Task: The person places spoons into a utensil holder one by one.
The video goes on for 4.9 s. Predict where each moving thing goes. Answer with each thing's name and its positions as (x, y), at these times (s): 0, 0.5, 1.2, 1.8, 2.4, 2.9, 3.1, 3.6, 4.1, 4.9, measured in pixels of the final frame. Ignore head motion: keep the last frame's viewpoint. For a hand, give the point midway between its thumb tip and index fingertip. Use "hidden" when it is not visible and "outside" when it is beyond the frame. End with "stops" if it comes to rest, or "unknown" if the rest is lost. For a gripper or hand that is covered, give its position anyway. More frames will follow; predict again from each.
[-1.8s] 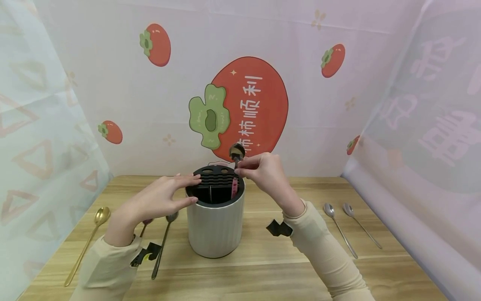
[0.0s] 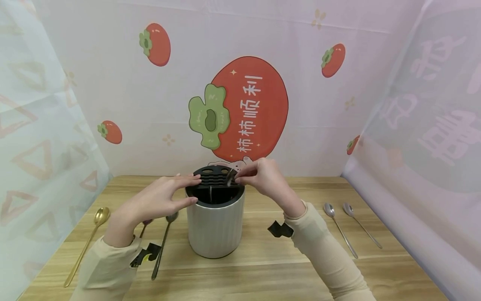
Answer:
right hand: (236, 181) (248, 178) (259, 182) (269, 188) (282, 193) (291, 197) (294, 199) (303, 206) (310, 211) (316, 224)

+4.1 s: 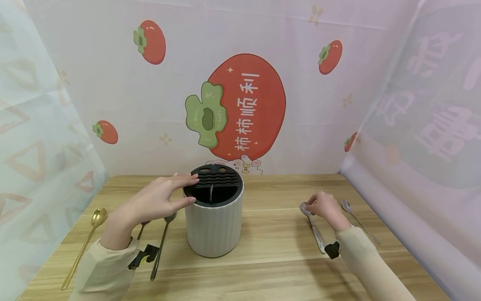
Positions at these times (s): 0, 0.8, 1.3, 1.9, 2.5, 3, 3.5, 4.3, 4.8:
right hand: (308, 209) (314, 221) (313, 225) (313, 226) (313, 226) (312, 226) (311, 226) stops

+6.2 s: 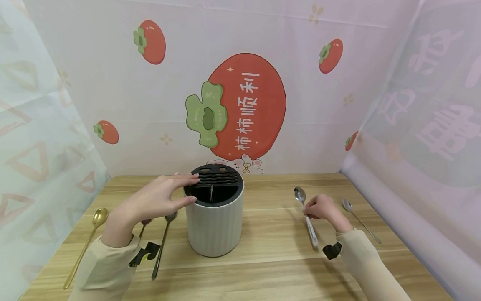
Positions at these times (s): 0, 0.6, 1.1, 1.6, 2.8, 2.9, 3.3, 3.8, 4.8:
white-handled spoon: (307, 217) (304, 213) (301, 210) (297, 207) (286, 201) (286, 200) (281, 196) (275, 193) (263, 183)
right hand: (306, 214) (303, 211) (300, 208) (296, 205) (286, 197) (285, 197) (280, 194) (274, 192) (261, 181)

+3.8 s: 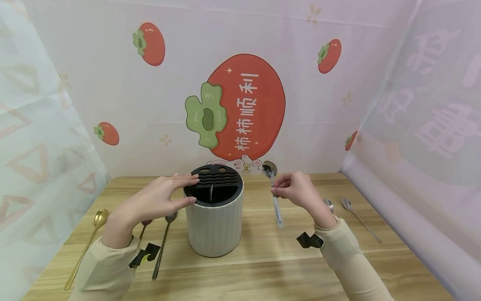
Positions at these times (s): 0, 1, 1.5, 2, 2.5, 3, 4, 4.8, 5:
white-handled spoon: (274, 193) (263, 183) (257, 176) (251, 169) (244, 163) (237, 158) (231, 157) (232, 164) (233, 165)
right hand: (274, 192) (261, 181) (255, 174) (249, 168) (241, 162) (235, 156) (231, 155) (232, 160) (232, 161)

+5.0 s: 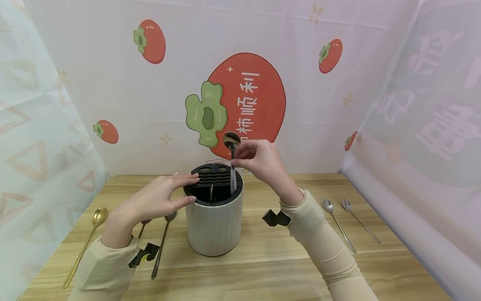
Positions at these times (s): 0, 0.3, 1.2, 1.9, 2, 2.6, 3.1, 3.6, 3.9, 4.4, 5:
white-handled spoon: (233, 165) (232, 165) (232, 171) (232, 174) (232, 175) (231, 179) (214, 196) stops
right hand: (233, 161) (233, 163) (233, 168) (232, 170) (231, 171) (231, 175) (243, 175) (261, 177) (271, 181) (281, 186) (297, 192)

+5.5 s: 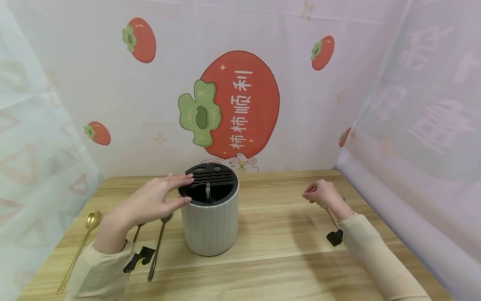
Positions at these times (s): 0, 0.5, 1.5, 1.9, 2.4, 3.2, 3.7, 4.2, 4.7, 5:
right hand: (305, 197) (317, 202) (334, 216) (336, 218) (336, 216) (338, 210) (337, 210) (335, 211) (332, 213) (331, 214)

